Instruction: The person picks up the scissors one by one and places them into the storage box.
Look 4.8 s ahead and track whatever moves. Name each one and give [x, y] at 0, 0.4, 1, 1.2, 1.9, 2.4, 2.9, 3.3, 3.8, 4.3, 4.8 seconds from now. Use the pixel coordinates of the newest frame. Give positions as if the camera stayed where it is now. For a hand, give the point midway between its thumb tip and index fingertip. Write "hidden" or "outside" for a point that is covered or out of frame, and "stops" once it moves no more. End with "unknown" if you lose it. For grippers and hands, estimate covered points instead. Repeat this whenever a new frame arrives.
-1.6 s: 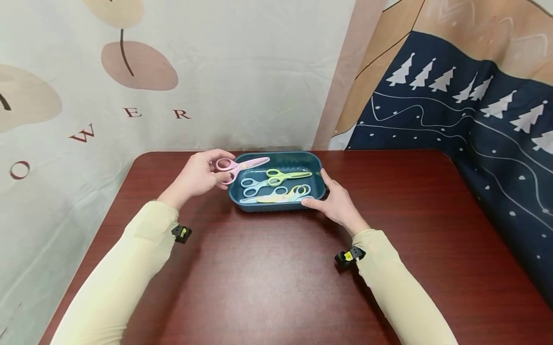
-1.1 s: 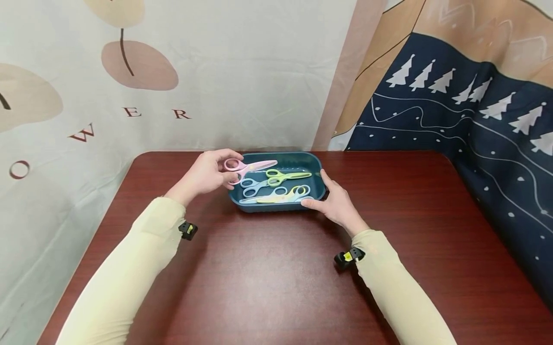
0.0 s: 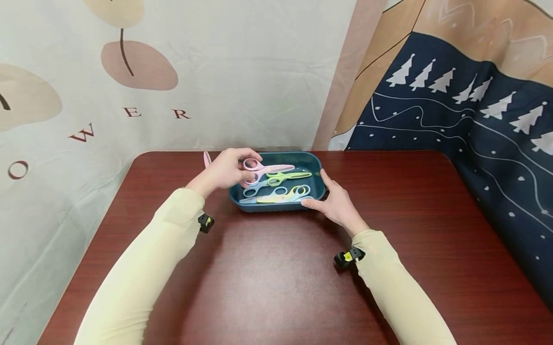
pink scissors: [265, 170] [270, 170] [278, 174] [280, 175] [283, 182] stops
left hand: [250, 170] [254, 171] [262, 173] [263, 173] [266, 177] [267, 177] [265, 175] [263, 174] [255, 168] [242, 161] [229, 155]

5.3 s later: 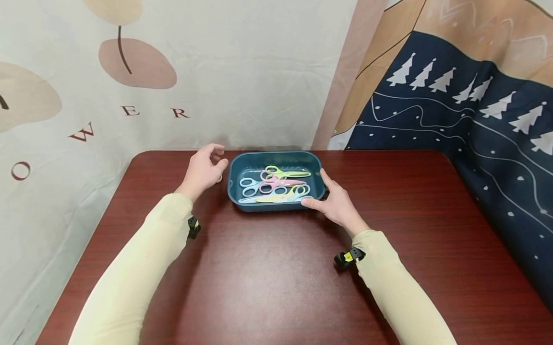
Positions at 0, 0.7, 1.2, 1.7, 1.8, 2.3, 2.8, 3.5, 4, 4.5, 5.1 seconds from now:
left hand: [217, 155] [206, 163] [202, 170] [204, 175] [204, 177] [201, 181] [199, 183] [199, 182] [202, 179] [195, 173] [188, 166]

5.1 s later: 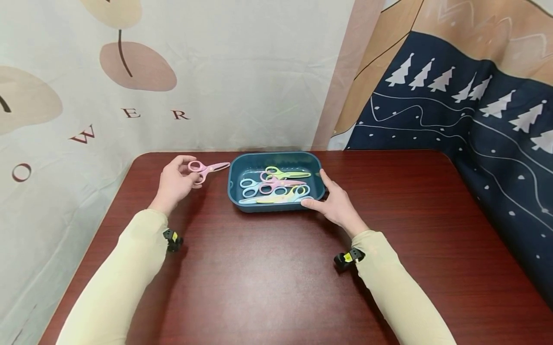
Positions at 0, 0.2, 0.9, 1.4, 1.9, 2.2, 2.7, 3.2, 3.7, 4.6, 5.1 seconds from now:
pink scissors: [207, 170] [206, 167] [207, 157] [215, 155] [226, 155] [232, 156] [243, 159] [250, 157] [259, 162] [267, 172] [269, 175]
left hand: [189, 167] [186, 165] [186, 156] [194, 152] [204, 153] [211, 154] [220, 156] [229, 153] [239, 157] [247, 166] [248, 170]

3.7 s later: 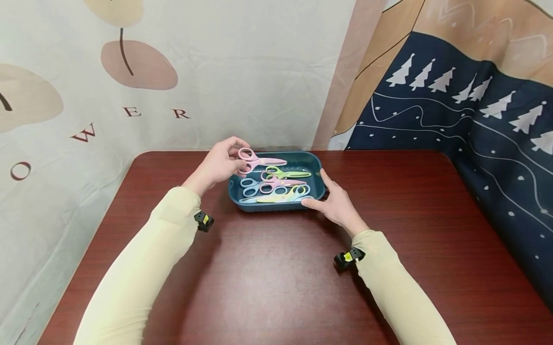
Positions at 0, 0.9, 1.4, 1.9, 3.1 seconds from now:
pink scissors: [259, 161] [267, 172] [269, 174] [269, 176] [279, 185]
left hand: [240, 156] [248, 165] [248, 169] [248, 172] unknown

